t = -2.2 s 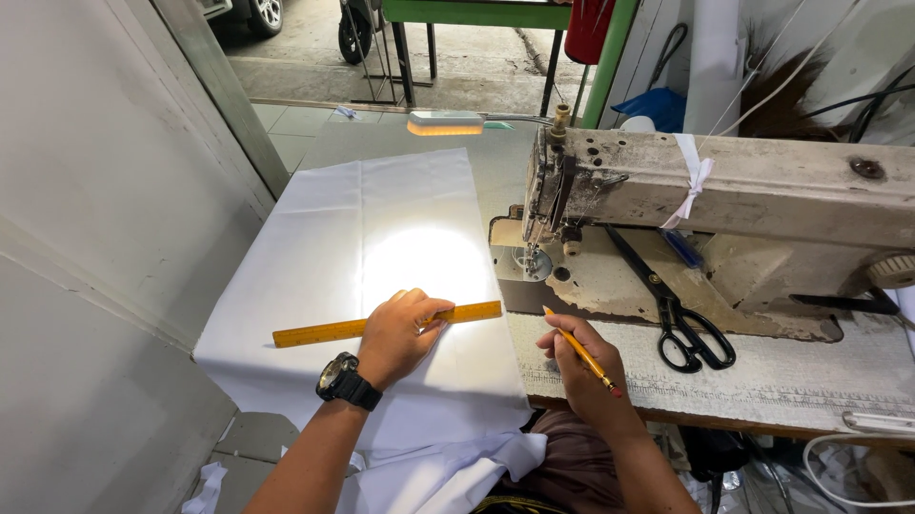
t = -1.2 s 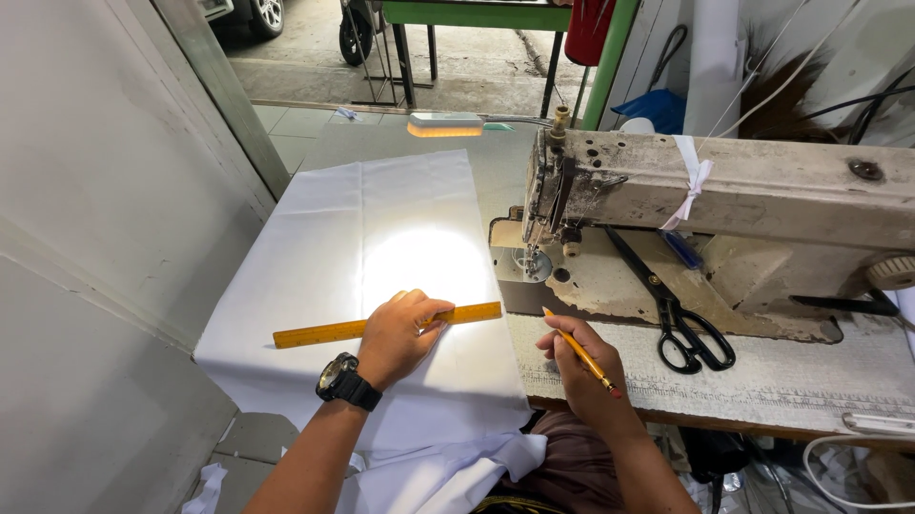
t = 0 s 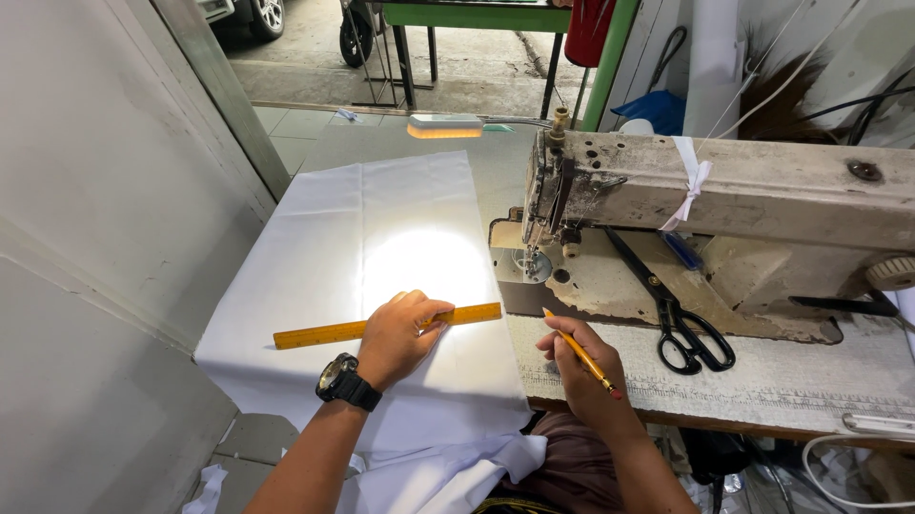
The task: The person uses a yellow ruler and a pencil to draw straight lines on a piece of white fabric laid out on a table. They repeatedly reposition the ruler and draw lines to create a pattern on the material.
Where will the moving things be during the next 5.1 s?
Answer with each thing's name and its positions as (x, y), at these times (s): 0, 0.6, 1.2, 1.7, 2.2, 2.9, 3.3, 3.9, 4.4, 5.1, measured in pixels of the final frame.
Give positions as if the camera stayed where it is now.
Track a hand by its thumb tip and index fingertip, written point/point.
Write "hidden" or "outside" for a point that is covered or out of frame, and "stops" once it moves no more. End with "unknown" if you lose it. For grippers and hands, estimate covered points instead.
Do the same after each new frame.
yellow ruler: (387, 326) (388, 325) (387, 326) (387, 326) (387, 327) (387, 326) (387, 326) (388, 326) (387, 326) (375, 273)
white fabric: (375, 296) (375, 296) (375, 296) (375, 296) (375, 296) (375, 296) (375, 296) (375, 296) (375, 296) (371, 276)
left hand: (442, 323)/(450, 314) (440, 323)/(450, 314) (441, 323)/(450, 314) (441, 323)/(450, 315) (440, 323)/(449, 314) (440, 323)/(449, 314) (441, 323)/(450, 315) (441, 323)/(450, 315) (440, 323)/(450, 315) (422, 266)/(435, 254)

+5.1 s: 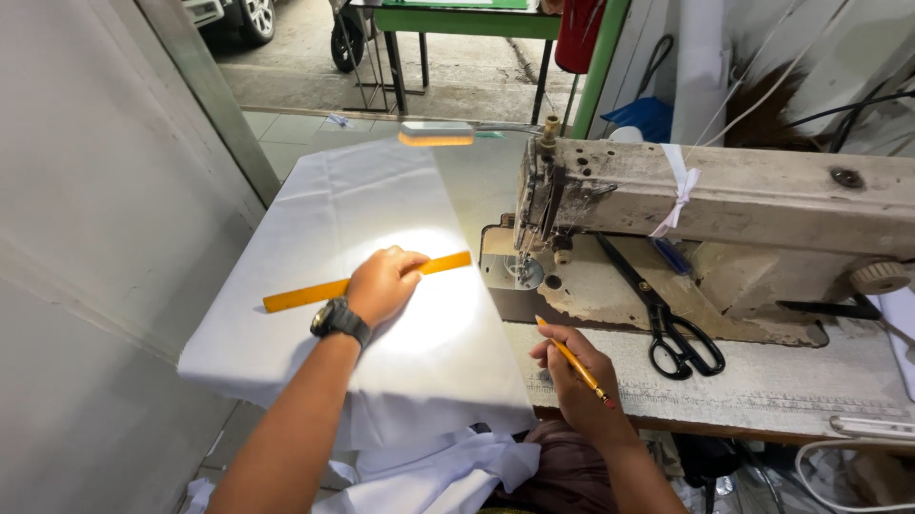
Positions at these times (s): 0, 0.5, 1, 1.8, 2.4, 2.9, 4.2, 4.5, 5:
yellow ruler: (367, 283) (301, 347) (313, 322) (346, 315) (382, 379) (381, 385) (372, 394) stops
left hand: (415, 274)/(428, 263) (356, 315)/(361, 299) (366, 290)/(377, 278) (405, 295)/(407, 281) (441, 372)/(452, 355) (445, 384)/(452, 368) (438, 389)/(445, 374) stops

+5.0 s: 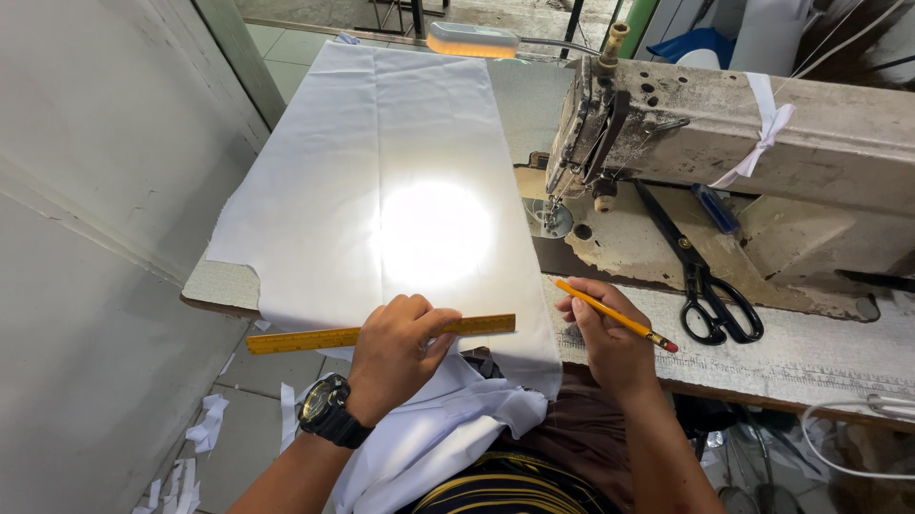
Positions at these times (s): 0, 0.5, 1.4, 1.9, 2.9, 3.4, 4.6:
yellow ruler: (382, 334) (381, 334) (377, 331) (473, 278) (483, 282) (485, 272) (474, 250)
yellow pencil: (615, 314) (615, 314) (619, 312) (522, 382) (532, 353) (537, 357) (582, 331)
left hand: (451, 333)/(459, 320) (451, 332)/(458, 319) (443, 324)/(451, 307) (471, 214)/(461, 213) (494, 283)/(472, 265) (494, 274)/(481, 249) (483, 252)/(466, 226)
right hand: (578, 300)/(571, 281) (579, 300)/(572, 281) (587, 300)/(574, 287) (503, 408)/(497, 408) (514, 368)/(503, 373) (517, 372)/(510, 387) (550, 326)/(530, 334)

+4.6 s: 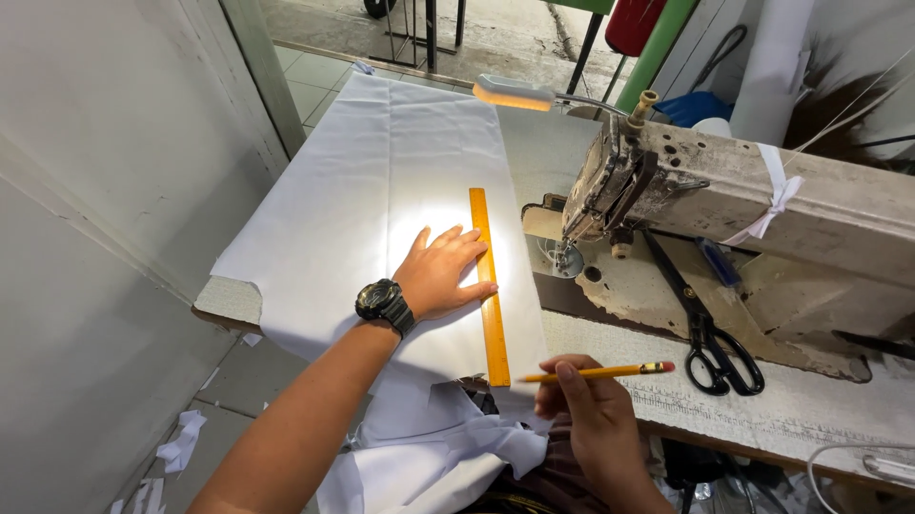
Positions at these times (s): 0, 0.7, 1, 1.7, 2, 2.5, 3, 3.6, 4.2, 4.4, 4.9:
yellow ruler: (488, 284) (488, 286) (488, 287) (489, 286) (488, 283) (497, 330) (569, 329) (514, 330) (501, 324) stops
yellow pencil: (595, 373) (528, 244) (512, 222) (521, 293) (578, 477) (555, 439) (635, 462) (566, 439) (551, 429) stops
white fabric: (393, 246) (393, 246) (393, 246) (393, 246) (393, 246) (393, 246) (387, 261) (390, 295) stops
left hand: (498, 287)/(481, 260) (500, 300)/(487, 252) (499, 302)/(484, 253) (500, 304)/(484, 251) (500, 305)/(480, 253) (507, 350)/(490, 292) (471, 286)/(445, 236) (472, 316)/(467, 283) (498, 317)/(491, 296) (498, 318)/(491, 296) (484, 309)/(489, 295)
right hand: (564, 366)/(542, 373) (512, 243)/(513, 232) (506, 222)/(508, 213) (511, 295)/(509, 290) (553, 469)/(545, 465) (524, 429)/(513, 441) (586, 441)/(578, 463) (528, 426)/(523, 442) (516, 414)/(514, 433) stops

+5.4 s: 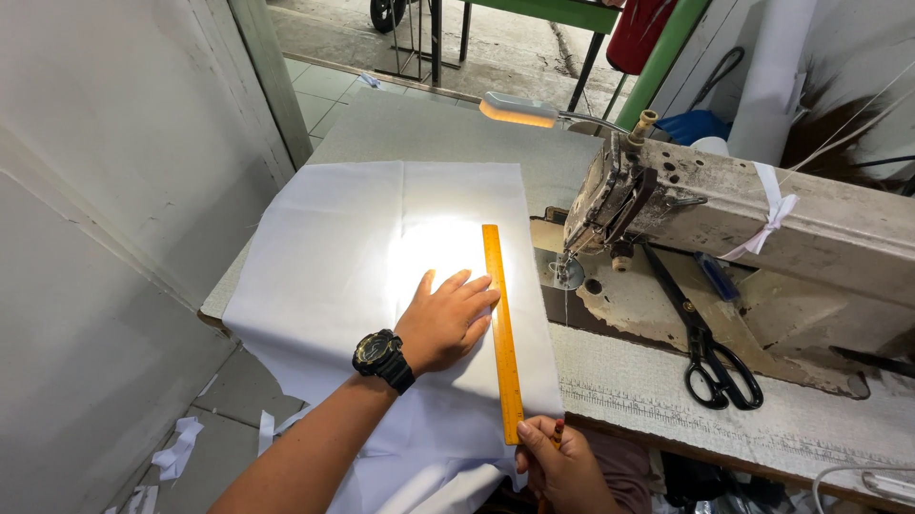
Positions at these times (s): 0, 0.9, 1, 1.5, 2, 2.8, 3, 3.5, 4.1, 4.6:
yellow pencil: (556, 441) (551, 443) (551, 443) (552, 443) (555, 441) (563, 443) (606, 409) (531, 254) (526, 254) (535, 314)
left hand: (485, 319)/(492, 303) (500, 336)/(493, 304) (502, 339)/(494, 302) (479, 322)/(489, 305) (472, 322)/(486, 307) (508, 348)/(494, 302) stops
right hand: (521, 425)/(519, 448) (517, 425)/(516, 451) (517, 426)/(515, 449) (517, 425)/(516, 453) (521, 426)/(517, 447) (531, 424)/(523, 437) (622, 370)/(571, 386) (528, 254)/(529, 244) (524, 255)/(524, 245) (526, 322)/(523, 316)

